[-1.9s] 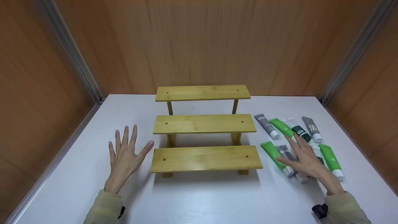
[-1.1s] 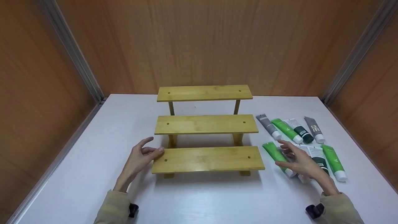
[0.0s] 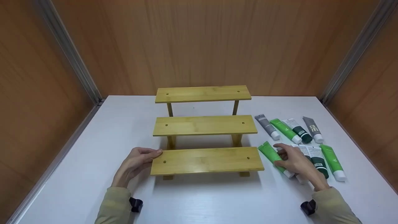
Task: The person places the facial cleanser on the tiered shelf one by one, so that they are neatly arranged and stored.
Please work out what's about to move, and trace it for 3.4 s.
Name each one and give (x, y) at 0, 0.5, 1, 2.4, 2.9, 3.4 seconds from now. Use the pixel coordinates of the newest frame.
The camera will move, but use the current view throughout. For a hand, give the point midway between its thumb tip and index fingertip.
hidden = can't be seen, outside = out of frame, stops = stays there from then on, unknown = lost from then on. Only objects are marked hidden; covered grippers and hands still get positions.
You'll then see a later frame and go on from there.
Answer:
bright green cleanser tube: (275, 159) (275, 159) (274, 157) (270, 122) (262, 106) (248, 87)
right hand: (270, 156) (269, 156) (270, 154) (266, 121) (256, 106) (242, 88)

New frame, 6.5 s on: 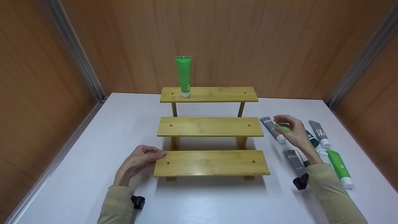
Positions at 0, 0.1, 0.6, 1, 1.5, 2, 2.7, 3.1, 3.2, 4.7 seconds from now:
gray cleanser tube with white cap: (272, 129) (272, 129) (272, 129) (272, 128) (270, 133) (271, 140) (270, 140) (270, 140) (270, 139) (273, 118)
right hand: (271, 121) (273, 126) (273, 134) (272, 135) (270, 139) (270, 142) (268, 138) (267, 140) (266, 140) (270, 123)

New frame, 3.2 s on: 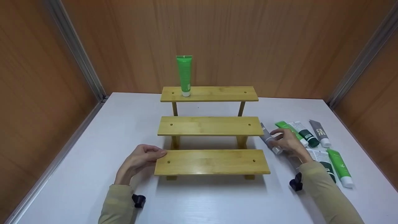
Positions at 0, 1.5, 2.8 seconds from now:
gray cleanser tube with white cap: (271, 139) (273, 118) (244, 90)
right hand: (267, 139) (270, 122) (241, 95)

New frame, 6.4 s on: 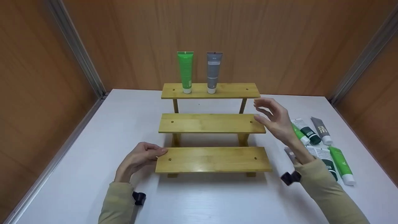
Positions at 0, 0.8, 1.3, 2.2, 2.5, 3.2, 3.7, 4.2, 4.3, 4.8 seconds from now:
gray cleanser tube with white cap: (292, 157) (292, 157) (300, 166) (293, 161) (290, 160) (290, 160) (290, 159) (291, 155) (291, 154) (292, 147)
right hand: (252, 108) (296, 163) (296, 171) (291, 162) (289, 161) (289, 162) (290, 162) (290, 158) (290, 157) (290, 152)

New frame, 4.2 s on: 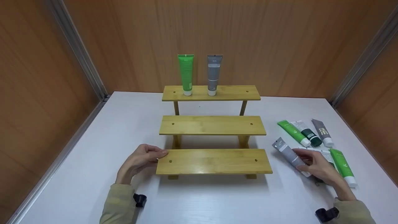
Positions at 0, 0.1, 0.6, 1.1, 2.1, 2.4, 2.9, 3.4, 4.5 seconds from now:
gray cleanser tube with white cap: (292, 157) (292, 156) (292, 150) (290, 140) (281, 121) (278, 113) (270, 100) (261, 91) (246, 79)
right hand: (291, 160) (291, 159) (291, 154) (288, 145) (275, 126) (272, 117) (264, 104) (256, 95) (242, 83)

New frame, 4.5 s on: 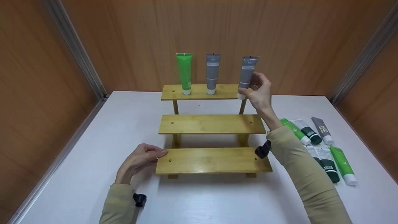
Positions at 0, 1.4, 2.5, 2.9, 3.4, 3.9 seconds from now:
white and dark green tube: (316, 161) (316, 161) (316, 161) (314, 163) (309, 163) (303, 163)
right hand: (241, 82) (236, 77) (299, 149) (307, 162) stops

